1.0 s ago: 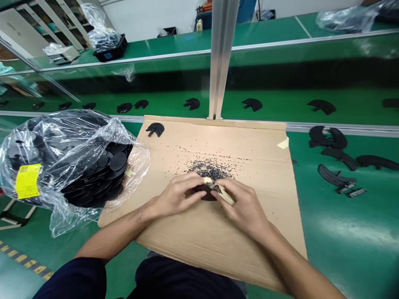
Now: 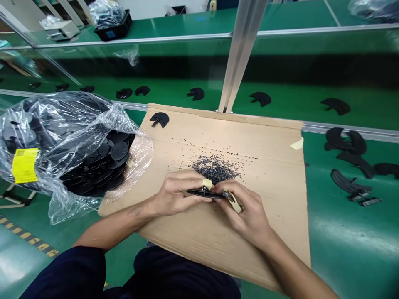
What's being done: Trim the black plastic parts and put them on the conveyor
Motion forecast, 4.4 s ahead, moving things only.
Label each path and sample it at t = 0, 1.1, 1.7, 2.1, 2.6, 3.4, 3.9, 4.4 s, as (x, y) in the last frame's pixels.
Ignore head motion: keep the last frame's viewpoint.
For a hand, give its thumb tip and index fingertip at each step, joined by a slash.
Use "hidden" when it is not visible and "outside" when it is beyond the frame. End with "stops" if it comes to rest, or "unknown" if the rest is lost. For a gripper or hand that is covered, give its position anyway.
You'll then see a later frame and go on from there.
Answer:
yellow-handled cutters: (233, 200) (236, 192) (228, 192) (230, 191) (235, 188) (228, 192) (227, 193) (225, 196)
stack of black plastic discs: (206, 193) (201, 185) (204, 187) (204, 186) (201, 180) (206, 189) (206, 192) (208, 197)
left hand: (211, 197)/(217, 182) (208, 189)/(211, 181) (208, 193)/(215, 182) (210, 193)/(214, 183) (206, 181)/(209, 172) (201, 185)/(208, 181) (201, 190)/(209, 184) (208, 195)/(208, 188)
right hand: (218, 195)/(215, 193) (226, 188)/(221, 181) (230, 186)/(223, 183) (237, 184)/(227, 186) (226, 185)/(223, 179) (233, 184)/(224, 177) (231, 186)/(222, 179) (234, 185)/(226, 185)

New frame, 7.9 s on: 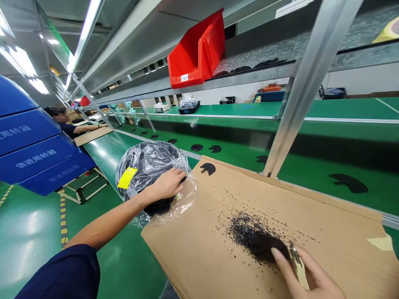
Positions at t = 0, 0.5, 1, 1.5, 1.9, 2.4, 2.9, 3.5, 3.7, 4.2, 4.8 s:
yellow-handled cutters: hidden (307, 264) (300, 260) (300, 261) (299, 262) (300, 262) (293, 264) (290, 266) stops
stack of black plastic discs: hidden (273, 253) (269, 252) (269, 252) (269, 254) (268, 251) (259, 251) stops
black plastic disc: hidden (245, 223) (243, 233) (247, 237) (240, 227) (250, 241) hidden hidden hidden hidden hidden
left hand: (181, 183)/(185, 182) (251, 221)/(246, 218) (245, 233)/(243, 230) (246, 236)/(249, 239) (241, 226)/(242, 220) (258, 266)/(262, 244) (248, 243)/(249, 228) (249, 245)/(249, 231) (251, 245)/(253, 237) (252, 246)/(255, 240) (250, 247)/(254, 242)

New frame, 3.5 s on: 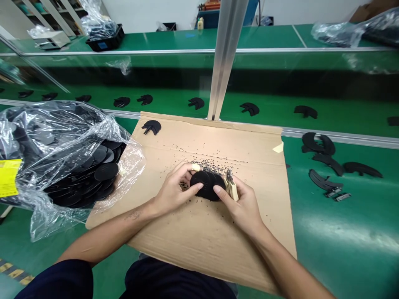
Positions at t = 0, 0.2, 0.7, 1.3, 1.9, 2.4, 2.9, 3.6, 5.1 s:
yellow-handled cutters: (231, 186) (232, 186) (231, 187) (230, 187) (231, 187) (231, 188) (236, 185) (226, 198) (239, 189)
stack of black plastic discs: (208, 185) (207, 185) (207, 185) (207, 186) (207, 185) (207, 186) (206, 188) (204, 197) (212, 191)
left hand: (201, 183)/(200, 171) (202, 183)/(204, 175) (202, 184)/(206, 177) (202, 184)/(206, 178) (203, 184)/(206, 177) (202, 184)/(206, 177) (202, 186)/(205, 182) (204, 196)/(209, 188) (205, 188)/(199, 193)
right hand: (213, 183)/(217, 187) (213, 183)/(216, 186) (213, 183)/(216, 187) (213, 182)/(214, 184) (213, 182)/(217, 186) (213, 184)/(216, 187) (219, 180)/(220, 181) (211, 192)/(213, 193) (218, 181)/(225, 186)

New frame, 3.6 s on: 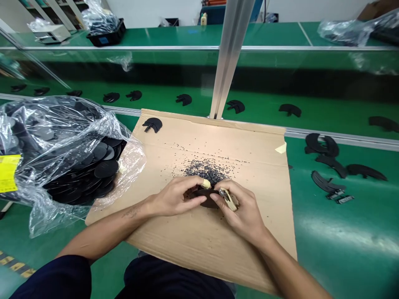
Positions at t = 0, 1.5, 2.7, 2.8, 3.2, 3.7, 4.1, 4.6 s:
yellow-handled cutters: (228, 199) (242, 189) (231, 206) (228, 208) (216, 219) (225, 209) (234, 185) (238, 187)
stack of black plastic discs: (205, 197) (214, 191) (207, 193) (205, 191) (212, 187) (207, 181) (210, 189) (210, 186)
left hand: (205, 196)/(210, 187) (206, 188)/(200, 193) (209, 197)/(212, 187) (209, 197)/(211, 181) (201, 184)/(204, 171) (202, 180)/(204, 176) (203, 191)/(209, 187) (204, 192)/(202, 163)
right hand: (213, 192)/(214, 193) (220, 181)/(227, 186) (215, 196)/(215, 196) (217, 198)/(214, 197) (221, 196)/(214, 201) (211, 198)/(212, 191) (215, 187)/(216, 181) (213, 187)/(219, 182)

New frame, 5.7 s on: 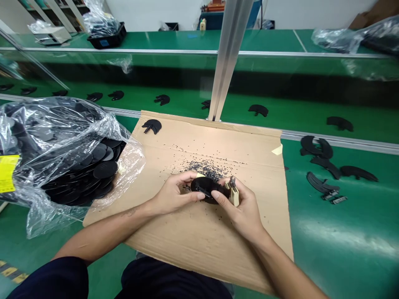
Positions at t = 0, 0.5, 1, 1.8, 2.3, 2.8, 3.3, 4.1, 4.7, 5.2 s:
left hand: (207, 193)/(205, 183) (206, 194)/(205, 183) (205, 193)/(206, 183) (204, 193)/(204, 182) (204, 189)/(205, 181) (196, 178)/(204, 184) (199, 185)/(207, 184) (207, 199)/(206, 190) stops

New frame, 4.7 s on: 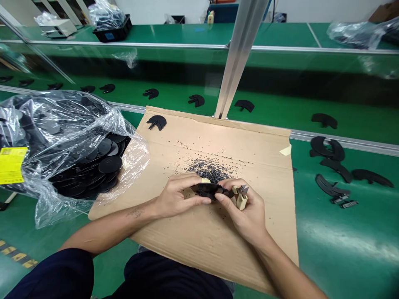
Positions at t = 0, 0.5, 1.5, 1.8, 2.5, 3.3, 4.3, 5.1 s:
yellow-handled cutters: (241, 197) (240, 198) (239, 197) (238, 194) (241, 198) (237, 211) (229, 193) (223, 200)
stack of black plastic discs: (210, 191) (210, 192) (211, 189) (210, 194) (211, 190) (214, 183) (212, 218) (204, 191)
left hand: (213, 200)/(210, 189) (212, 200)/(209, 191) (210, 195)/(213, 181) (211, 201)/(210, 190) (210, 197)/(213, 180) (202, 178)/(204, 166) (208, 209)/(219, 211) (207, 192)/(210, 184)
right hand: (217, 190)/(225, 191) (217, 191)/(224, 193) (218, 189)/(223, 191) (215, 190)/(222, 191) (217, 189)/(224, 191) (230, 198)/(220, 193) (214, 204)/(212, 189) (222, 193)/(213, 192)

